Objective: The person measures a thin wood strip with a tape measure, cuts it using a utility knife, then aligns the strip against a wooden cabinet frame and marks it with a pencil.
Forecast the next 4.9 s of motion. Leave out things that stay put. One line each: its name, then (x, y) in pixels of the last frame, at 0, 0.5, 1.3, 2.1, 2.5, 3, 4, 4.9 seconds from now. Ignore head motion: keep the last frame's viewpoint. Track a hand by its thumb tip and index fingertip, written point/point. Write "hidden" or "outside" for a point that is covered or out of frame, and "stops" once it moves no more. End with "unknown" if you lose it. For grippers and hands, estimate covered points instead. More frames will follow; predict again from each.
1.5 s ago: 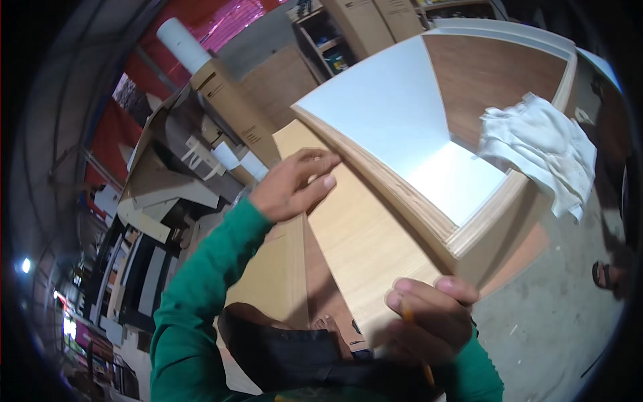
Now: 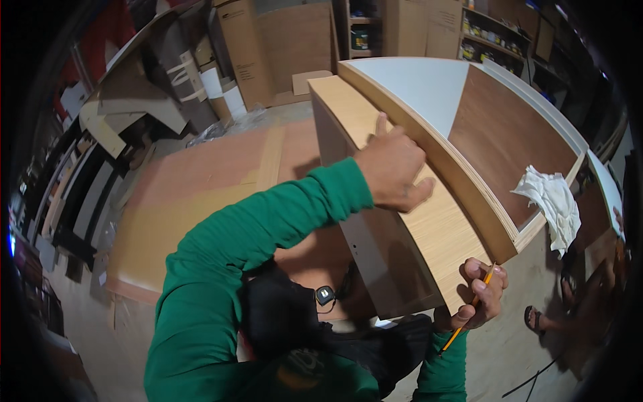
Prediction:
thin light wood strip: (414, 201) (393, 167) (406, 182) (410, 177) (416, 186) (424, 186) (449, 263) (428, 246)
yellow pencil: (468, 312) (505, 343) (456, 335) (468, 317) (450, 331) (449, 335) (449, 332) (451, 296)
left hand: (423, 183)/(406, 166) (456, 261)/(455, 201) (453, 270)/(455, 205) (341, 126)/(347, 99) (329, 108)/(336, 91) (330, 113)/(337, 93) (457, 274)/(480, 230) (447, 246)/(467, 215)
right hand: (467, 318)/(479, 282) (512, 344)/(527, 297) (464, 327)/(486, 312) (449, 331)/(464, 323) (436, 303)/(461, 312) (436, 293)/(469, 305) (444, 338)/(453, 319) (435, 306)/(447, 299)

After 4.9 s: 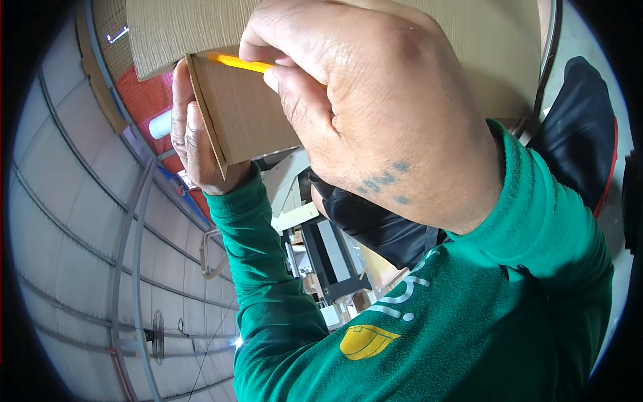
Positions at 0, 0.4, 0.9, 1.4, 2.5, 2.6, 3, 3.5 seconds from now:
thin light wood strip: (206, 117) (204, 117) (202, 119) (203, 117) (208, 116) (209, 116) (212, 113) (223, 106)
yellow pencil: (263, 68) (274, 180) (288, 147) outside (267, 133) (264, 135) outside (309, 228)
left hand: (182, 116)/(175, 66) (183, 117)/(177, 67) (192, 120)/(200, 66) (191, 120)/(191, 80) (191, 120)/(185, 66) (191, 121)/(184, 67) (208, 116)/(190, 65) (215, 97)/(208, 60)
right hand: (311, 87)/(289, 61) (324, 188)/(305, 175) (324, 145)/(300, 138) (312, 40)/(294, 18) (325, 125)/(299, 120) (317, 122)/(291, 117) outside (343, 217)/(323, 204)

